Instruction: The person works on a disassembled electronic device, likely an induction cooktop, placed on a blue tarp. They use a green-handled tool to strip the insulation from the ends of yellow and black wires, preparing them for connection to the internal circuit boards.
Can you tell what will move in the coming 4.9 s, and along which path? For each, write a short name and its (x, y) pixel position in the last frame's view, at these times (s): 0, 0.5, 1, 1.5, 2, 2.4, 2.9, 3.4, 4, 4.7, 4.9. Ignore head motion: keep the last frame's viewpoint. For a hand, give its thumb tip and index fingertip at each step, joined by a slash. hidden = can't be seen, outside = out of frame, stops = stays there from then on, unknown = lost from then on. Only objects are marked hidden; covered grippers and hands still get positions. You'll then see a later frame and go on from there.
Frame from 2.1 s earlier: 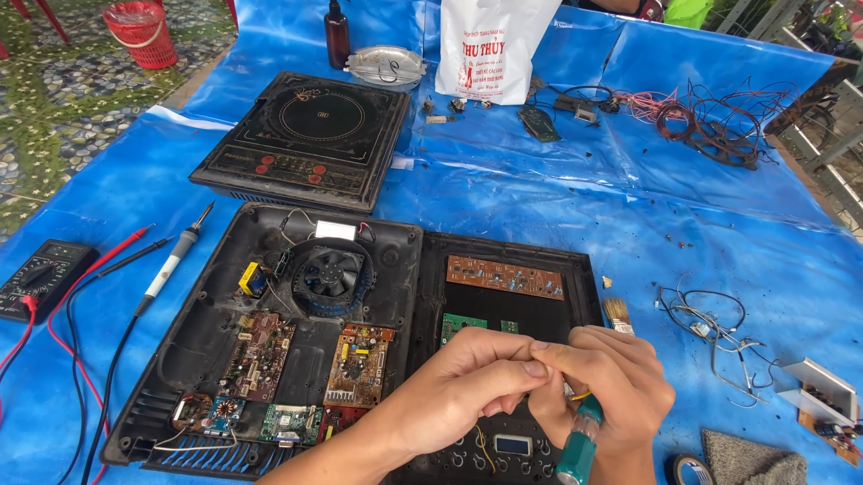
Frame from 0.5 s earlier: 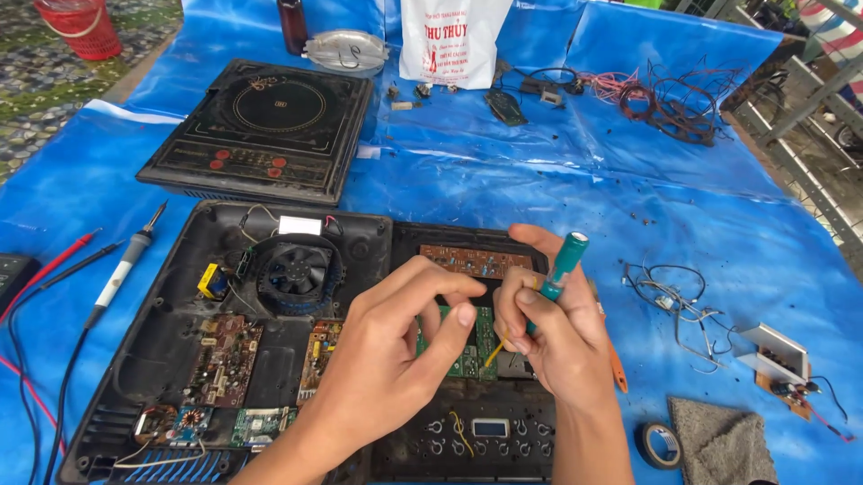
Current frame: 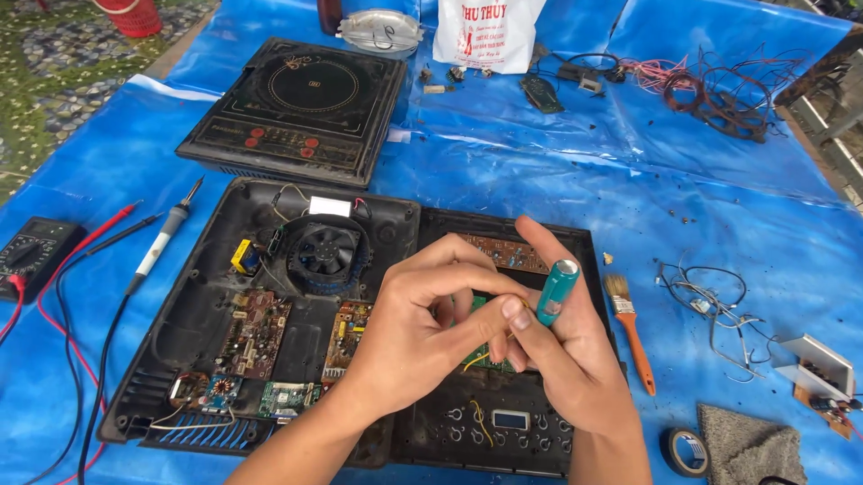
green-handled tool: (554, 296) (551, 286) (588, 277) (550, 304) (599, 341) outside outside outside outside outside outside
short yellow wire: (477, 360) (504, 288) (539, 276) (508, 306) (511, 368) (565, 480) outside outside outside outside outside
left hand: (514, 300)/(525, 287) (480, 266)/(499, 249) (497, 284)/(509, 273) (511, 312)/(527, 309) (524, 346)/(520, 341) (563, 484)/outside outside outside outside outside outside
right hand: (513, 305)/(522, 220) (514, 295)/(519, 290) (542, 289)/(533, 285) (502, 315)/(491, 327) (558, 357)/(543, 321) (575, 474)/outside outside outside outside outside outside

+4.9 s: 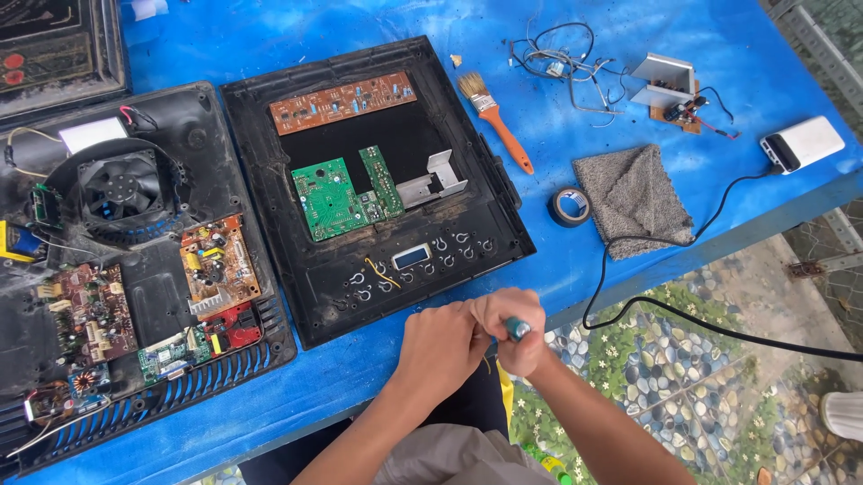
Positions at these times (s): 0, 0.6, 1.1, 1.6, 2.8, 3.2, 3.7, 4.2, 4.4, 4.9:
green-handled tool: (515, 327) (510, 332) (518, 331) (517, 329) (507, 368) (505, 391) (557, 261) (547, 295) (551, 298) (543, 295)
short yellow wire: (487, 362) (481, 365) (477, 331) (468, 311) hidden hidden (480, 314) stops
left hand: (476, 327)/(468, 342) (474, 330)/(468, 342) (479, 335)/(460, 352) (457, 327)/(465, 316) (466, 333)/(458, 348) (462, 331)/(453, 361) (469, 328)/(459, 346) (470, 328)/(461, 344) (470, 328)/(461, 344) (484, 328)/(468, 328)
right hand: (546, 335)/(500, 340) (525, 343)/(500, 340) (532, 333)/(504, 344) (524, 323)/(502, 344) (513, 379)/(504, 380) (511, 401)/(502, 382) (583, 253)/(540, 280) (579, 285)/(529, 316) (585, 288)/(534, 318) (566, 292)/(527, 315)

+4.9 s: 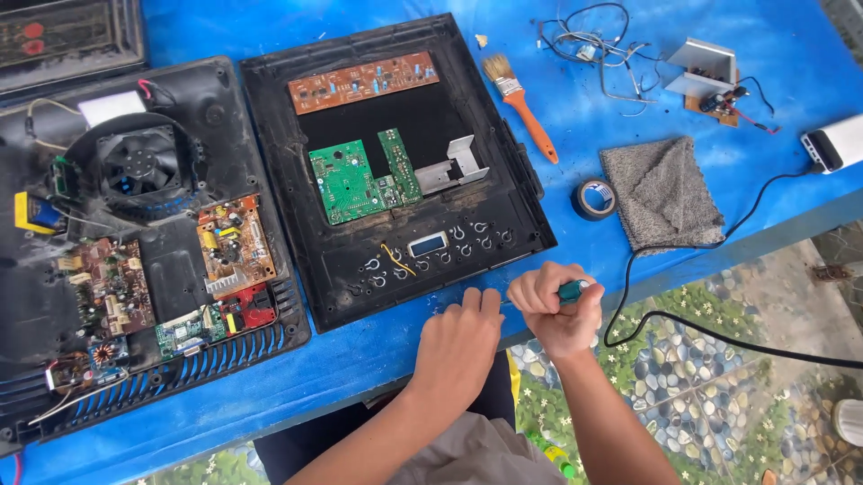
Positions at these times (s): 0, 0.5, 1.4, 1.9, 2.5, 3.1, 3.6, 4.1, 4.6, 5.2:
left hand: (502, 321)/(486, 320) (496, 305)/(487, 319) (471, 315)/(490, 314) (490, 313)/(496, 305) (488, 312)/(496, 304) (487, 312)/(497, 304) (488, 312)/(498, 303) (486, 311)/(496, 306) (484, 317)/(494, 315) (472, 314)/(491, 314)
right hand: (594, 289)/(550, 310) (602, 282)/(556, 305) (608, 282)/(559, 305) (607, 277)/(555, 308) (612, 279)/(555, 309) (605, 282)/(551, 310) (603, 281)/(550, 309) (591, 286)/(542, 315) stops

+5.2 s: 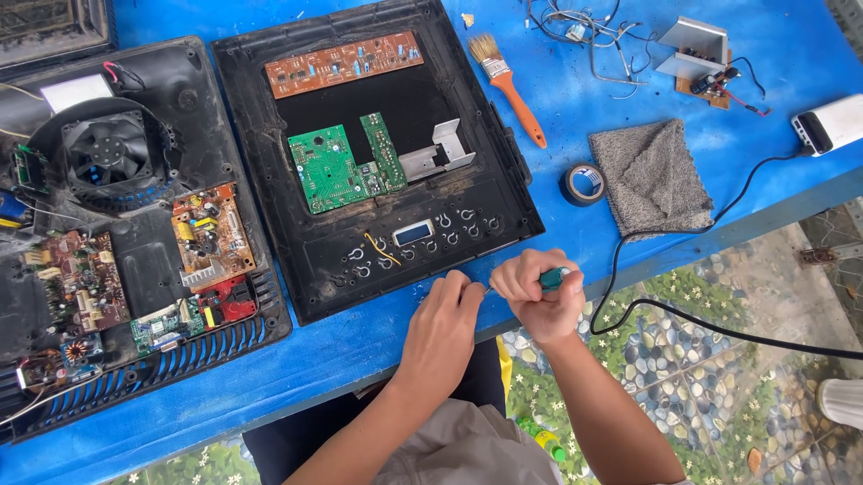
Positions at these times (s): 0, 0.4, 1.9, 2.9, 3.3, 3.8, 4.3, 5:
green-handled tool: (550, 279) (561, 273) (539, 273) (541, 278) (530, 301) (528, 298) (525, 291) (522, 284)
left hand: (458, 304)/(476, 304) (468, 302)/(486, 294) (475, 304)/(473, 292) (472, 277)/(481, 310) (467, 275)/(481, 311) stops
right hand: (571, 277)/(532, 299) (591, 261)/(540, 294) (553, 272)/(526, 295) (552, 283)/(525, 298) (547, 303)/(514, 319) (544, 296)/(514, 316) (540, 289)/(513, 308) (534, 278)/(510, 303)

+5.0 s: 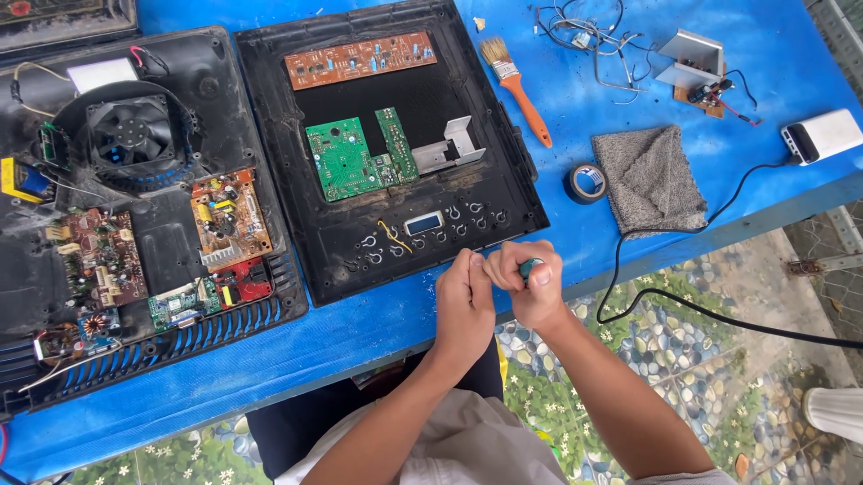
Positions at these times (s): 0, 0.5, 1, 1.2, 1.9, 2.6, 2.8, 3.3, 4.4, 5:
green-handled tool: (530, 268) (530, 267) (528, 267) (527, 268) (528, 267) (531, 275) (543, 262) (567, 252) (552, 250) (562, 246)
left hand: (473, 259)/(487, 288) (474, 260)/(488, 288) (472, 259)/(487, 290) (473, 260)/(487, 289) (473, 260)/(486, 290) (475, 261)/(489, 295) (488, 285)/(483, 310) (488, 295)/(492, 270) (466, 304)/(485, 290) (478, 296)/(481, 289)
right hand: (543, 261)/(517, 288) (540, 258)/(517, 287) (538, 259)/(518, 289) (536, 259)/(516, 290) (539, 260)/(517, 289) (543, 269)/(519, 295) (548, 261)/(532, 283) (586, 251)/(540, 271) (564, 247)/(528, 272) (585, 236)/(539, 270)

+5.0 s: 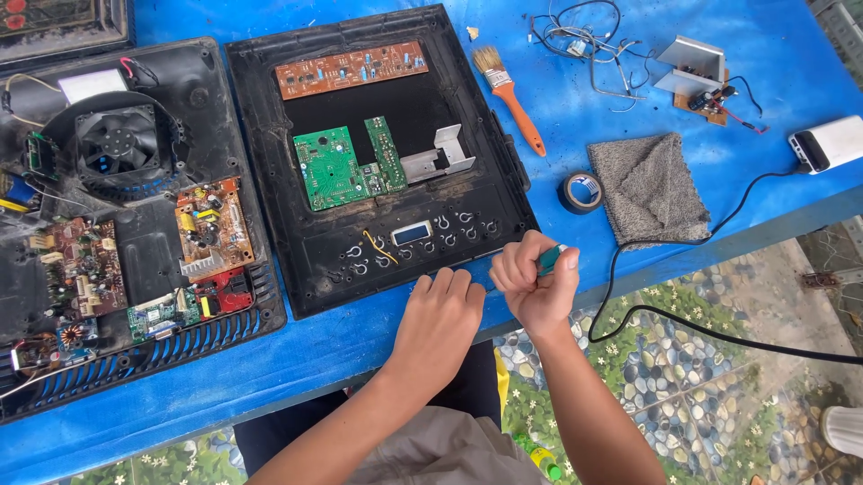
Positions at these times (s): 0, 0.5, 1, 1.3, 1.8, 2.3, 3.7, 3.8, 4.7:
green-handled tool: (549, 259) (549, 257) (554, 257) (574, 266) (538, 313) (527, 338) (516, 357) (515, 360) (524, 402)
short yellow wire: hidden (481, 299) (487, 292) (481, 300) (470, 317) (465, 336) (444, 352) (448, 343) (449, 356)
left hand: (466, 309)/(468, 303) (454, 324)/(462, 310) (458, 318)/(459, 302) (458, 308)/(457, 300) (447, 327)/(442, 334) (453, 346)/(448, 354) (423, 347)/(424, 354) (423, 342)/(424, 349) (432, 360)/(428, 360)
right hand: (573, 248)/(526, 283) (577, 246)/(528, 279) (582, 246)/(532, 280) (606, 255)/(549, 286) (491, 319)/(486, 300) (479, 329)/(474, 330) (466, 343)/(464, 340) (470, 333)/(467, 330) (470, 361)/(477, 349)

